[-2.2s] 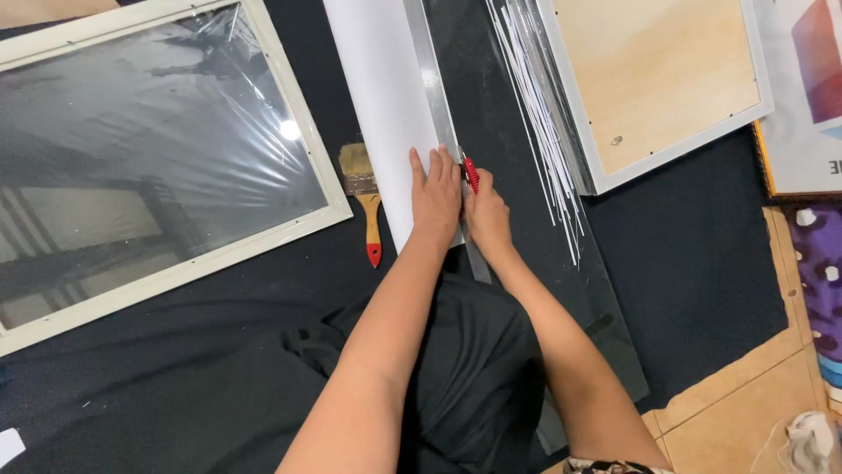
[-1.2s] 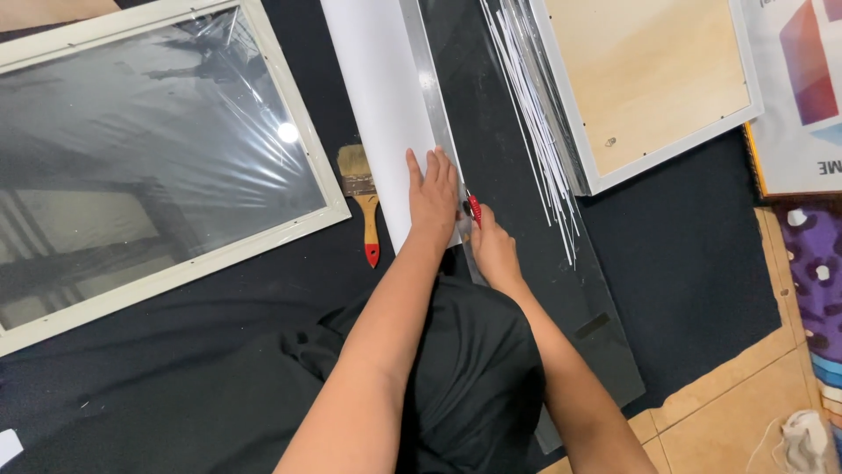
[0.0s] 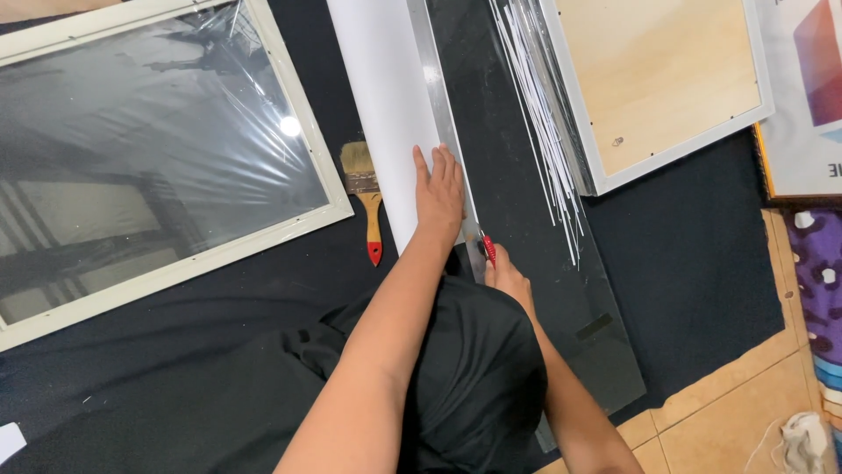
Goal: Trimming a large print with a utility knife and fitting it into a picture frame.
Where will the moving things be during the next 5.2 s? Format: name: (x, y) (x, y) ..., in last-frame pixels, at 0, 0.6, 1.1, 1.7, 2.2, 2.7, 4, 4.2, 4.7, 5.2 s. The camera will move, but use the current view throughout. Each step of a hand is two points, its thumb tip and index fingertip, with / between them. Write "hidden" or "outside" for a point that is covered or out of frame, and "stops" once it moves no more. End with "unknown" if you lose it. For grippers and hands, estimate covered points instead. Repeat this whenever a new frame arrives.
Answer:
red utility knife: (489, 249) (482, 183) (476, 184) (485, 226) (491, 250) (493, 255) (544, 179) (558, 201) stops
long metal ruler: (441, 112) (437, 109) (435, 101) (435, 107) (446, 112) (444, 111) (446, 99) (447, 107) (453, 114) (515, 112)
left hand: (460, 216)/(453, 162) (458, 197)/(453, 161) (454, 187)/(454, 161) (457, 204)/(454, 160) (461, 214)/(453, 160) (460, 214)/(452, 158) (460, 210)/(456, 161) (459, 212)/(456, 161) (452, 202)/(451, 151) (457, 202)/(452, 144)
right hand: (491, 264)/(492, 248) (479, 194)/(481, 179) (473, 196)/(476, 180) (485, 242)/(489, 227) (492, 266)/(495, 251) (495, 271)/(496, 257) (529, 192)/(558, 174) (482, 233)/(502, 208) (468, 240)/(468, 223) (491, 196)/(492, 181)

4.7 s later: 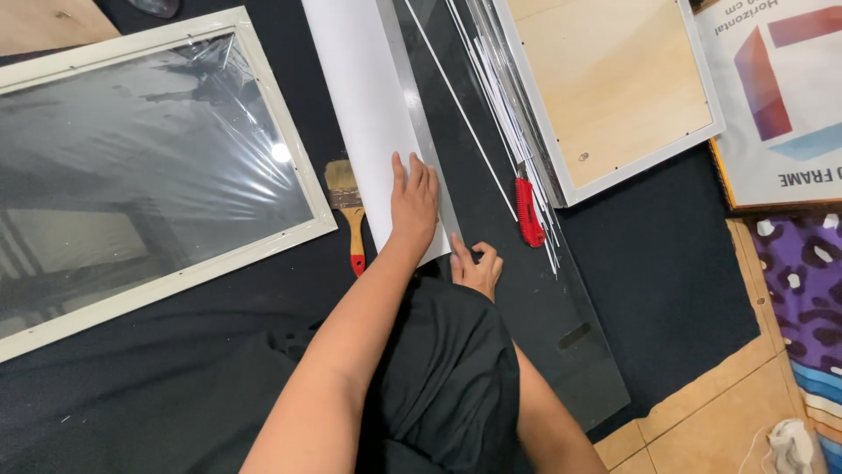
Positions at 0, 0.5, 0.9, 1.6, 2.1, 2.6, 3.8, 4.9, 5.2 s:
long metal ruler: (420, 125) (460, 113) outside stops
large white-backed print: (370, 105) (381, 106) (384, 108) (468, 83) (510, 80) (190, 264) (94, 182) (61, 175) (95, 178)
left hand: (434, 217)/(431, 170) (439, 217)/(431, 164) (418, 188)/(414, 139) (382, 294)/(375, 264) (316, 330)/(306, 300) (130, 293)/(91, 273) (25, 297)/(40, 313) outside (34, 308)/(13, 324)
right hand: (451, 254)/(451, 237) (471, 211)/(471, 197) (426, 155)/(435, 152) (577, 60)/(595, 22) (574, 26)/outside (363, 267)/(371, 223) (321, 201)/(335, 193) (311, 196)/(322, 174) (318, 192)/(324, 165)

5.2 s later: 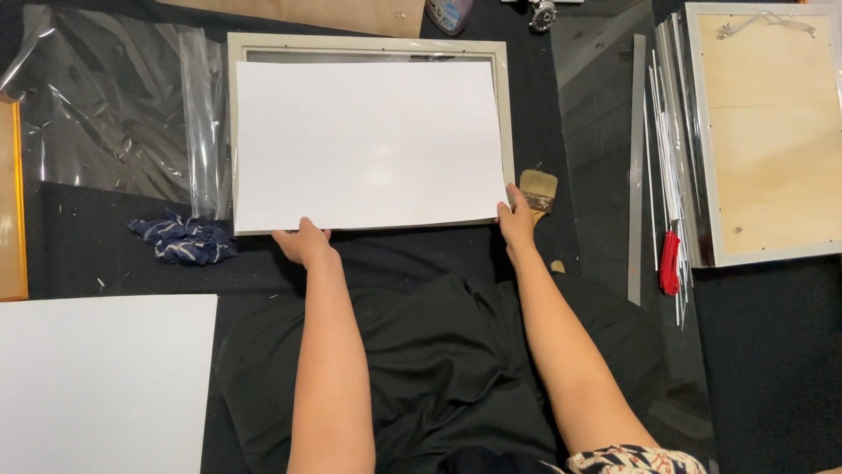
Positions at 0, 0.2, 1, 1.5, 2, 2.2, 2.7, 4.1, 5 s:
large white-backed print: (371, 145) (371, 139) (369, 134) (368, 135) (359, 142) (345, 144) (243, 138) (290, 213) (286, 222)
left hand: (300, 220)/(272, 229) (302, 214)/(274, 222) (302, 215)/(257, 225) (273, 203)/(263, 223) (323, 187)/(317, 190) (315, 183)/(315, 186) (280, 205)/(280, 174) (304, 170)/(332, 129) (323, 195)/(315, 163)
right hand: (501, 204)/(510, 185) (500, 206)/(504, 188) (495, 197)/(503, 183) (502, 196)/(508, 186) (489, 221)/(485, 202) (510, 203)/(517, 195) (545, 56)/(540, 43) (340, 194)/(356, 178) (339, 202)/(355, 192)

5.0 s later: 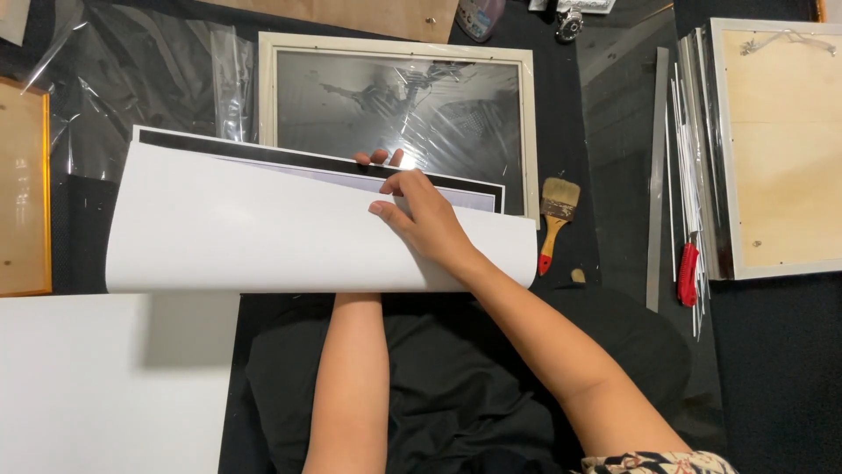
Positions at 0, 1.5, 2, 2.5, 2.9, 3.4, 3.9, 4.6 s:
large white-backed print: (320, 224) (390, 151) (415, 140) (413, 135) (412, 138) (410, 137) (407, 134) (400, 133)
left hand: (360, 199)/(353, 167) (371, 224)/(370, 227) (392, 206)/(379, 215) (390, 204)/(379, 211) (388, 204)/(365, 216) (388, 205)/(374, 215) stops
right hand: (372, 205)/(386, 194) (456, 107)/(463, 86) (529, 194)/(542, 188) (520, 197)/(546, 183) (525, 192)/(541, 179) (521, 194)/(538, 176) (515, 191)/(523, 173) (515, 139)/(528, 128)

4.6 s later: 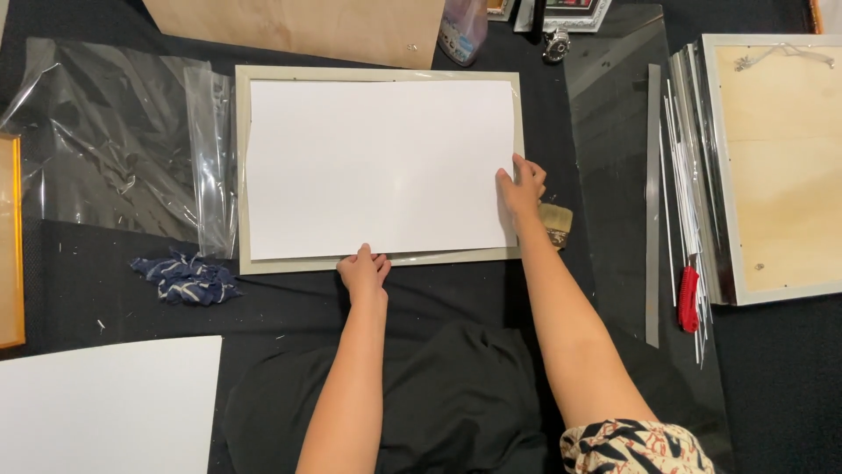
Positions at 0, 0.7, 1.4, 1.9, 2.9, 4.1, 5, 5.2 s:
large white-backed print: (382, 167) (388, 166) (385, 165) (387, 169) (385, 177) (392, 168) (396, 150) (394, 151)
left hand: (363, 244)/(359, 254) (334, 201)/(294, 186) (348, 188)/(318, 151) (346, 192)/(318, 153) (355, 192)/(325, 161) (348, 199)/(322, 167) (349, 203)/(325, 173) (347, 204)/(325, 175)
right hand: (500, 169)/(513, 158) (510, 158)/(518, 147) (503, 162)/(518, 145) (505, 166)/(518, 144) (513, 161)/(517, 147) (513, 159)/(525, 148) (524, 137)/(525, 130) (516, 147)/(522, 136)

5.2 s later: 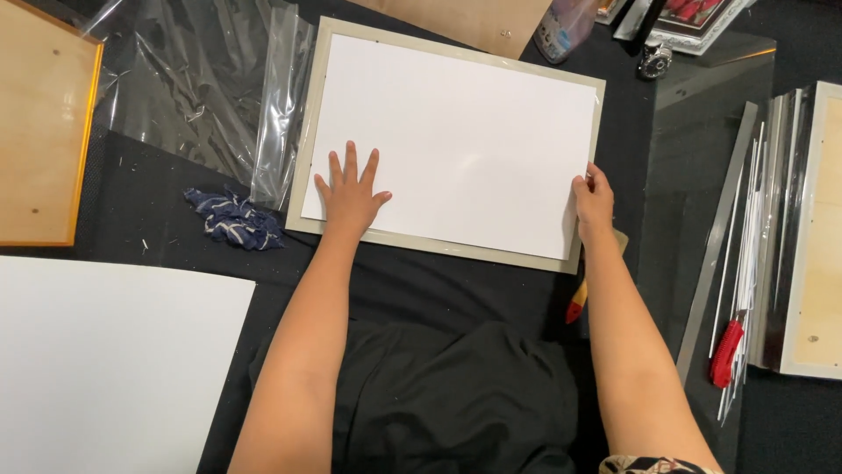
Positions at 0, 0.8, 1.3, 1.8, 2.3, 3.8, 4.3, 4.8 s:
large white-backed print: (450, 147) (452, 151) (453, 154) (455, 166) (453, 175) (442, 169) stops
left hand: (387, 190)/(373, 153) (426, 278)/(414, 221) (372, 275)/(345, 219) (408, 297)/(408, 239) (427, 304)/(440, 260) (436, 279)/(427, 258) (431, 280)/(428, 253) (440, 281)/(427, 252)
right hand: (578, 177)/(586, 166) (561, 245)/(580, 225) (560, 262)/(581, 237) (505, 291)/(495, 270) (494, 307)/(496, 276) (540, 280)/(544, 273) (537, 283)/(529, 264) (540, 278)/(539, 268)

